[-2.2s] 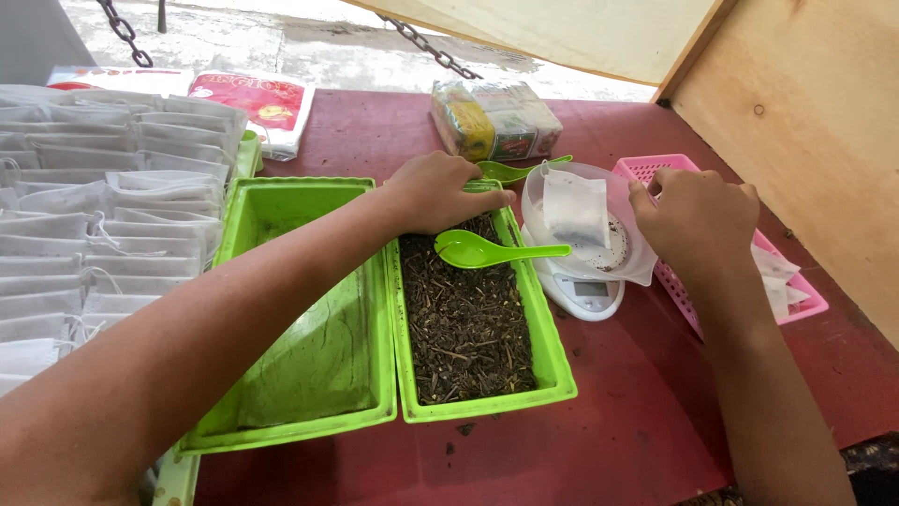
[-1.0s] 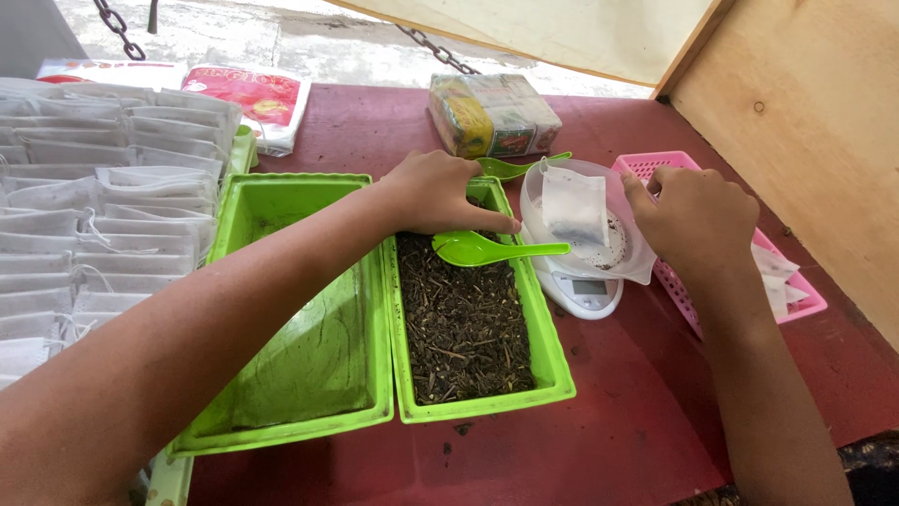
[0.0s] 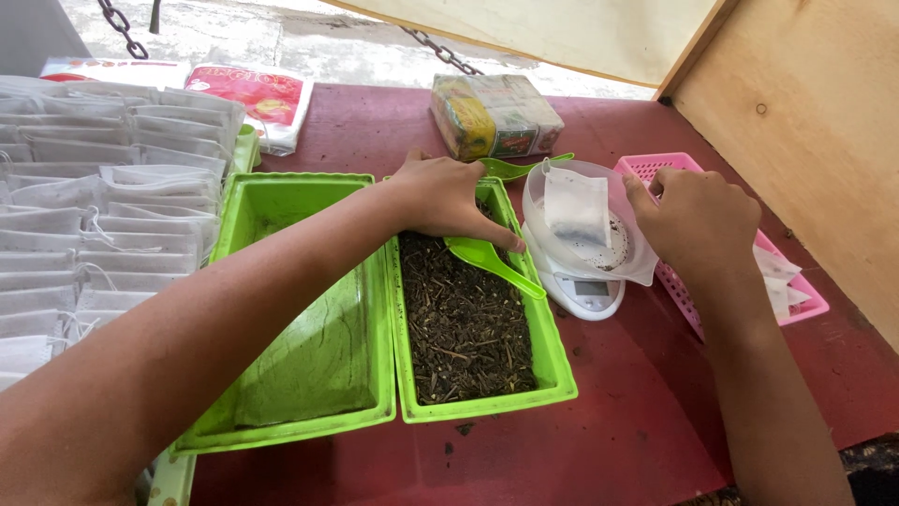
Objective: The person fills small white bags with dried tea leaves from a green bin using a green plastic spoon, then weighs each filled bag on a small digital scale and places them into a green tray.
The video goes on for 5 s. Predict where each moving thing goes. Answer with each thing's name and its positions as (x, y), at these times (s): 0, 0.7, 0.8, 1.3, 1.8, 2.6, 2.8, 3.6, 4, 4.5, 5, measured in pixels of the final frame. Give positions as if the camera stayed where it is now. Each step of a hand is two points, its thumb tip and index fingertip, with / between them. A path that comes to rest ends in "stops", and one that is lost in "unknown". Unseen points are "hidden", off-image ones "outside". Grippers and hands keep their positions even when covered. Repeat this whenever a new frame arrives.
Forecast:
left hand: (524, 249)/(474, 198) (520, 226)/(471, 198) (521, 219)/(471, 199) (520, 227)/(471, 200) (519, 202)/(469, 202) (513, 192)/(466, 203) (518, 204)/(467, 203) (517, 195)/(469, 201) (513, 180)/(466, 206) (521, 168)/(481, 184) (615, 184)/(586, 150)
right hand: (630, 175)/(660, 210) (631, 176)/(659, 207) (632, 176)/(658, 207) (632, 177)/(661, 215) (633, 175)/(664, 218) (630, 172)/(667, 223) (629, 172)/(664, 220) (631, 174)/(665, 221) (682, 166)/(699, 197) (738, 213)/(728, 187) (723, 209)/(717, 201)

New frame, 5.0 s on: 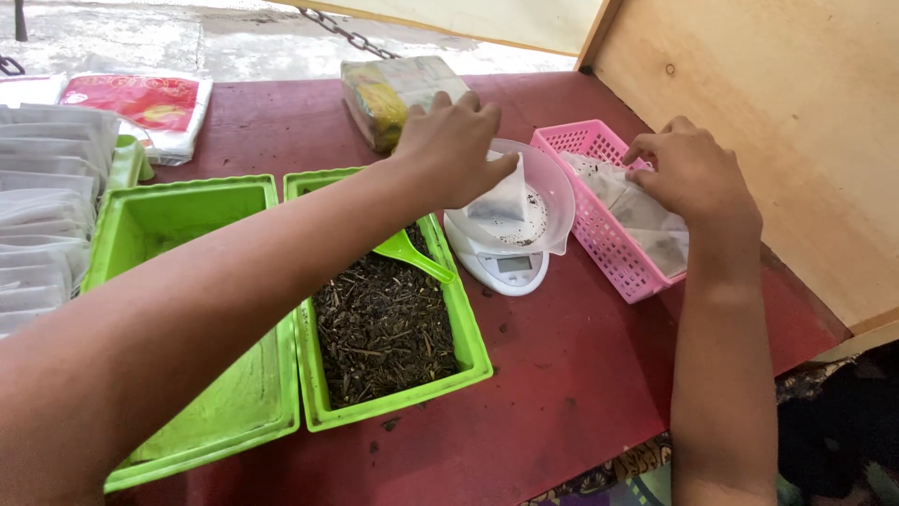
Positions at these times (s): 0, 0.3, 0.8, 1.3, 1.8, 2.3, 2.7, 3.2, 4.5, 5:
white drawstring tea bag: (500, 194) (501, 187) (509, 182) (397, 198) (25, 213) outside outside (160, 227) (154, 219) (154, 219)
left hand: (519, 158)/(490, 126) (480, 175)/(484, 146) (498, 134)/(501, 132) (366, 191)/(357, 171) outside outside outside (125, 227)/(162, 201) unknown
right hand: (631, 171)/(626, 164) (622, 132)/(618, 134) (528, 159)/(538, 88) (410, 196)/(408, 175) (92, 215)/(91, 198) outside outside (176, 199)/(194, 209) (653, 143)/(642, 143) (638, 210)/(659, 172)

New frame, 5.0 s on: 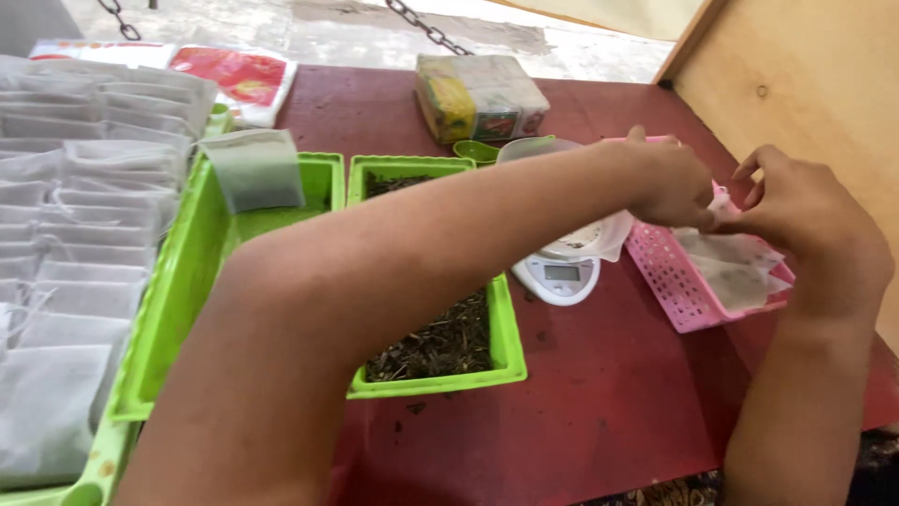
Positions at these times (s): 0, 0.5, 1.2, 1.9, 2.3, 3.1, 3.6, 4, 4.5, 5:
white drawstring tea bag: hidden (705, 211) (605, 161) (454, 192) (443, 220) (396, 217) (396, 210) (377, 226) (381, 233) (409, 209)
left hand: (718, 222)/(687, 216) (698, 194)/(691, 185) (583, 140)/(578, 143) (411, 252)/(415, 199) (399, 224)/(395, 217) (405, 233)/(360, 233) (385, 207)/(386, 198) (395, 217)/(352, 227) (394, 220)/(369, 256) (389, 265)/(377, 139)
right hand: (707, 227)/(736, 189) (780, 207)/(753, 196) (644, 137)/(634, 130) (499, 211)/(514, 172) (474, 247)/(500, 182) (470, 237)/(484, 213) (445, 252)/(435, 249) (441, 263)/(416, 255) (443, 285)/(399, 264) (452, 275)/(415, 243)

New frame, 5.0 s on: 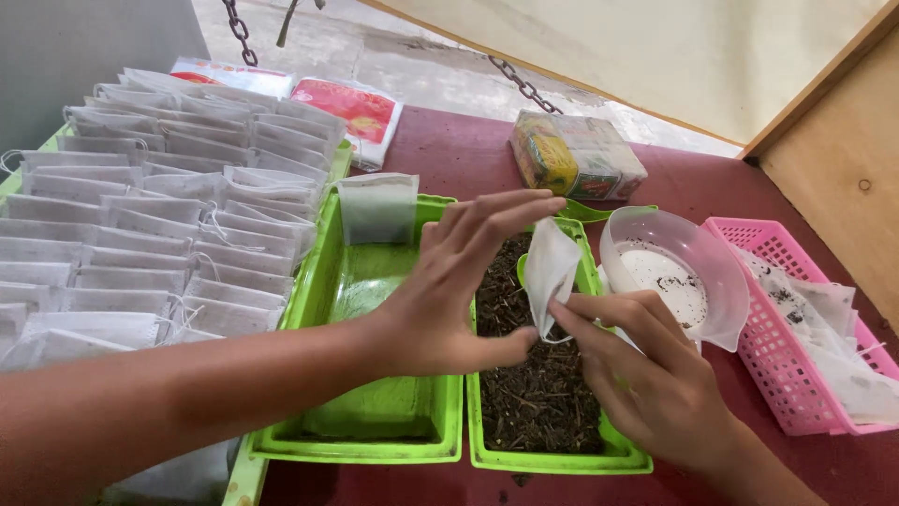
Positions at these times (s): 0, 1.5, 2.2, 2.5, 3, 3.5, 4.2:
green plastic spoon: (525, 270) (525, 270) (525, 270) (525, 270) (587, 252) (583, 246) (591, 236)
white drawstring tea bag: (551, 274) (528, 297) (498, 258) (494, 262) (503, 276) (503, 274) (488, 253)
left hand: (531, 329)/(552, 212) (539, 337)/(570, 266) (510, 297)/(530, 211) (506, 291)/(532, 235) (514, 315)/(545, 237) (514, 312)/(536, 213) (498, 278)/(519, 216)
right hand: (584, 345)/(558, 311) (607, 315)/(604, 308) (608, 330)/(612, 300) (600, 339)/(607, 309) (634, 280)/(639, 269) (615, 288)/(611, 269) (625, 294)/(619, 266)

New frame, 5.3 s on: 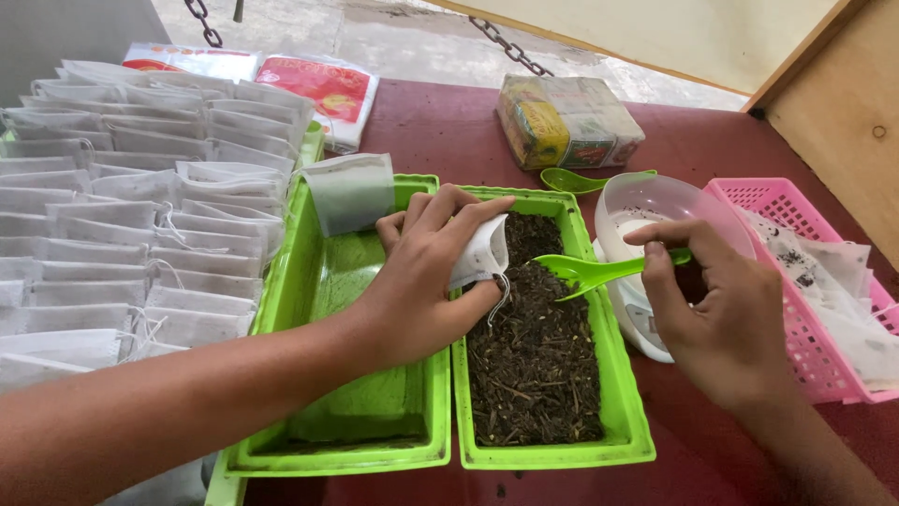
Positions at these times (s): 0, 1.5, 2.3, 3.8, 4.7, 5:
green plastic spoon: (597, 273) (583, 273) (581, 269) (586, 253) (592, 268) (582, 264)
white drawstring tea bag: (479, 252) (478, 254) (485, 264) (479, 255) (488, 268) (487, 278)
left hand: (492, 286)/(515, 210) (490, 281)/(515, 225) (492, 290)/(532, 238) (494, 280)/(515, 211) (498, 295)/(527, 224) (505, 309)/(538, 244)
right hand: (650, 251)/(632, 241) (645, 250)/(616, 259) (672, 232)/(636, 250) (651, 236)/(618, 240) (673, 252)/(639, 259) (636, 289)/(620, 256)

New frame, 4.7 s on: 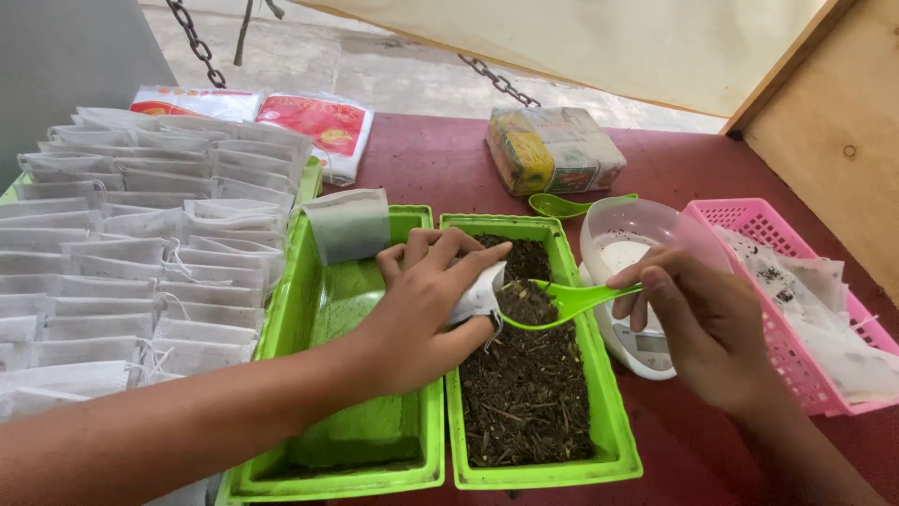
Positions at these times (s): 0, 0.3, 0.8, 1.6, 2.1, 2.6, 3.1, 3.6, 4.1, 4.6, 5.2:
green plastic spoon: (565, 299) (556, 297) (529, 295) (539, 321) (576, 273) (548, 299) (548, 299) (548, 299) hidden hidden hidden
white drawstring tea bag: (478, 295) (476, 306) (481, 308) (488, 317) (476, 273) (497, 314) (494, 304) (533, 268) (548, 253) stops
left hand: (487, 321)/(513, 254) (494, 335)/(524, 272) (499, 337)/(523, 269) (510, 354)/(542, 268) (476, 266)/(545, 253) (499, 302)/(534, 294) (486, 291)/(532, 231) (508, 303)/(505, 306) (512, 313)/(517, 291) (511, 309)/(514, 294) (506, 309)/(501, 302)
right hand: (647, 278)/(618, 284) (615, 313)/(600, 282) (577, 324)/(566, 308) (595, 355)/(616, 358) (608, 297)/(626, 332) (567, 320)/(574, 292) (552, 352)/(529, 316) (577, 332)/(564, 297) (593, 339)/(584, 292) (581, 343)/(546, 307) (568, 356)/(553, 316)

